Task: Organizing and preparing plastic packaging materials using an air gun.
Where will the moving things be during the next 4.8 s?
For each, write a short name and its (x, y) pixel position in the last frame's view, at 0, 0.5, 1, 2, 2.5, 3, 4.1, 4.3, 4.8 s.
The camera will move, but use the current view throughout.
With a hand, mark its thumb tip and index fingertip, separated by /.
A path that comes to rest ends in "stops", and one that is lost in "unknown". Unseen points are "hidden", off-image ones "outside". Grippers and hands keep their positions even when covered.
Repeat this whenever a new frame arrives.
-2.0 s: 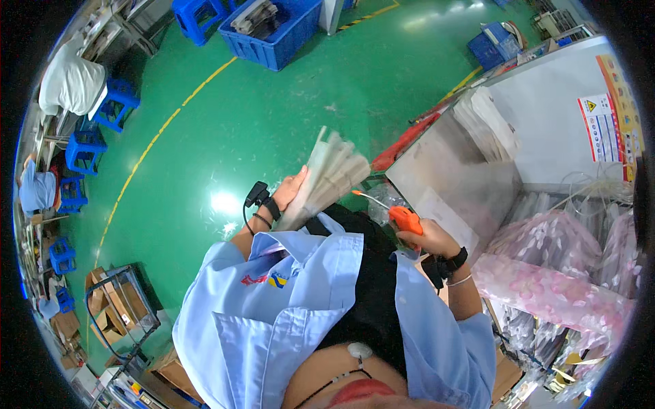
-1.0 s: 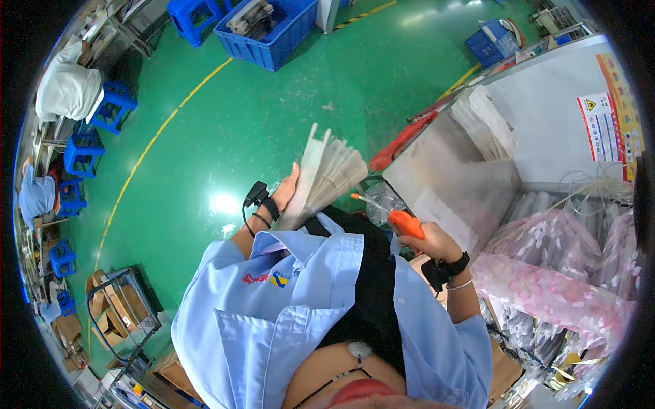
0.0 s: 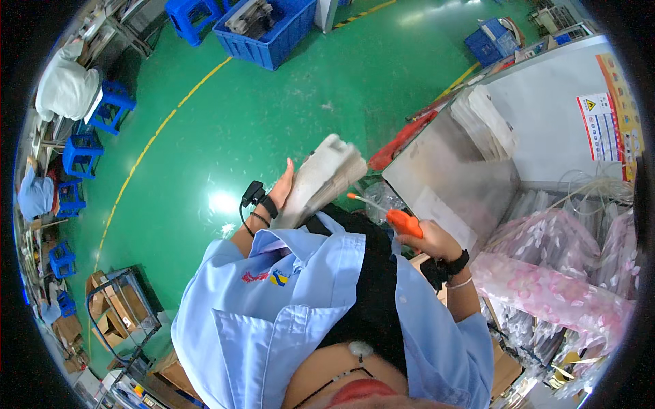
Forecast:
stack of translucent plastic sheets: (320, 180) (314, 178) (319, 177) (281, 141) (284, 136) (262, 126) (338, 186) (337, 177) (332, 181)
orange air gun: (403, 223) (403, 233) (403, 233) (404, 227) (398, 226) (415, 215) (424, 239) (423, 237) (422, 233)
left hand: (289, 159)/(313, 173) (287, 162)/(313, 172) (292, 165)/(314, 178) (274, 130)/(282, 123) (261, 125)/(280, 120) (233, 121)/(261, 116) (317, 176)/(319, 192) (308, 163)/(322, 177) (300, 164)/(314, 179)
right hand: (400, 241)/(409, 242) (400, 246)/(410, 249) (398, 250)/(409, 252) (396, 247)/(400, 243) (393, 239)/(398, 229) (408, 229)/(412, 226) (425, 255)/(421, 256) (421, 253)/(425, 258) (420, 250)/(423, 251)

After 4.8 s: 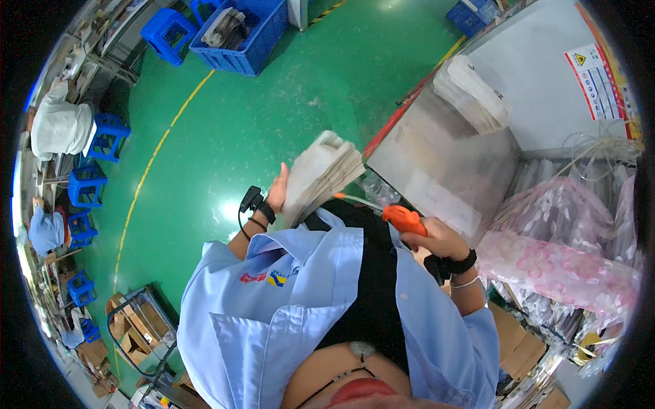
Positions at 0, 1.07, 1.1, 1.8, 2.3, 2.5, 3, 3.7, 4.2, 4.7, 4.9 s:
stack of translucent plastic sheets: (318, 178) (306, 178) (307, 176) (303, 176) (306, 179) (305, 175) (309, 173) (323, 176) (301, 177) (307, 174) (306, 174)
left hand: (283, 166)/(302, 178) (283, 172)/(309, 179) (283, 172)/(309, 180) (285, 177)/(307, 184) (286, 179)/(306, 186) (288, 179)/(307, 186) (284, 178)/(297, 184) (309, 159)/(324, 172) (287, 158)/(312, 158) (283, 160)/(312, 164) (282, 159)/(311, 164)

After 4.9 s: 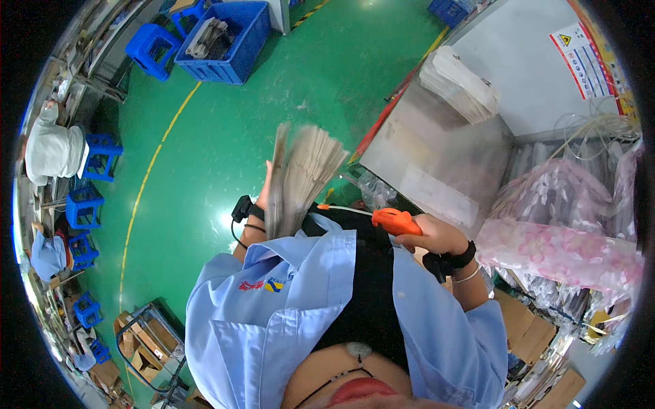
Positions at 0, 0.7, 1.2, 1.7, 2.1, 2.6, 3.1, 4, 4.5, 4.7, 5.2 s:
stack of translucent plastic sheets: (299, 178) (301, 182) (323, 192) (319, 196) (300, 182) (295, 179) (299, 179) (297, 176) (279, 163) (271, 149) (260, 150)
orange air gun: (396, 223) (399, 218) (414, 218) (406, 230) (393, 226) (391, 219) (392, 223) (398, 217) (395, 209) (385, 223) (393, 210)
left hand: (274, 166)/(304, 167) (276, 165)/(306, 168) (315, 187)/(313, 177) (305, 188)/(309, 200) (275, 168)/(305, 173) (266, 171)/(296, 172) (265, 170)/(298, 169) (268, 170)/(297, 169) (251, 165)/(275, 167) (249, 146)/(271, 138) (246, 140)/(264, 133)
right hand: (396, 238)/(407, 241) (398, 239)/(409, 240) (409, 241)/(412, 236) (405, 251)/(406, 245) (395, 238)/(403, 234) (395, 236)/(403, 233) (392, 241)/(402, 240) (399, 234)/(405, 228) (394, 226)/(399, 221) (388, 236)/(395, 232) (388, 234)/(394, 230)

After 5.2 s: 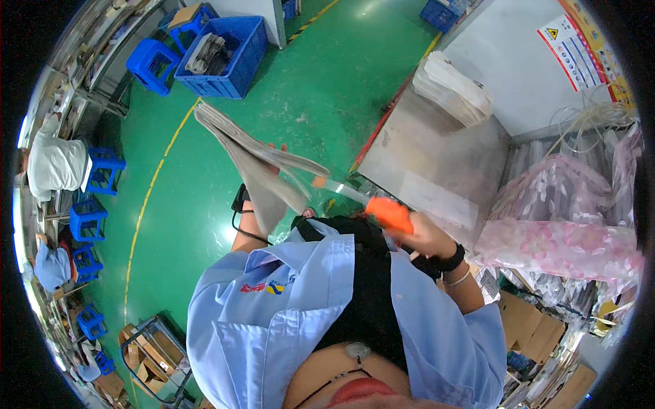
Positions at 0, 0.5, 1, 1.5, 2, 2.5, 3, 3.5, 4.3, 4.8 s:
stack of translucent plastic sheets: (258, 164) (264, 160) (256, 157) (322, 212) (302, 189) (298, 188) (303, 188) (303, 188) (310, 192) (291, 190)
orange air gun: (389, 215) (385, 219) (387, 218) (415, 213) (403, 231) (395, 223) (395, 230) stops
left hand: (244, 154)/(261, 146) (240, 150)/(255, 142) (226, 154)/(251, 151) (312, 211)/(311, 205) (278, 181)/(306, 187) (263, 179)/(297, 177) (267, 183)/(301, 184) (275, 178)/(310, 177) (271, 185)/(302, 188) (275, 188)/(298, 188)
right hand: (385, 238)/(391, 234) (384, 237)/(386, 229) (385, 237)/(387, 227) (406, 239)/(404, 228) (401, 251)/(407, 253) (395, 244)/(402, 242) (395, 246)/(403, 246) stops

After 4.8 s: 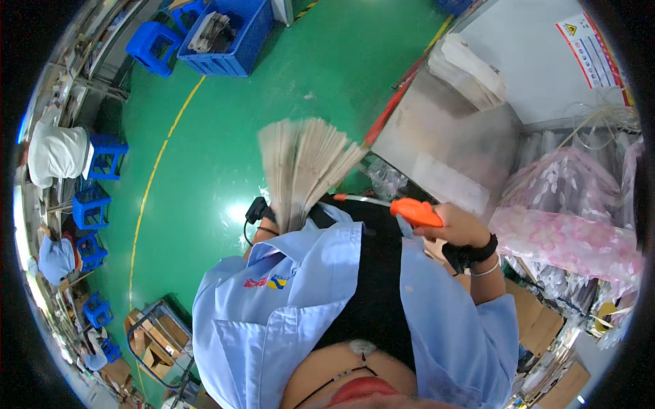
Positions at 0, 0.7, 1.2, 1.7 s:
stack of translucent plastic sheets: (302, 170) (310, 172) (320, 175) (317, 174)
left hand: (286, 168)/(309, 168) (290, 170)/(311, 174) (289, 163)/(304, 173) (270, 157)/(316, 156)

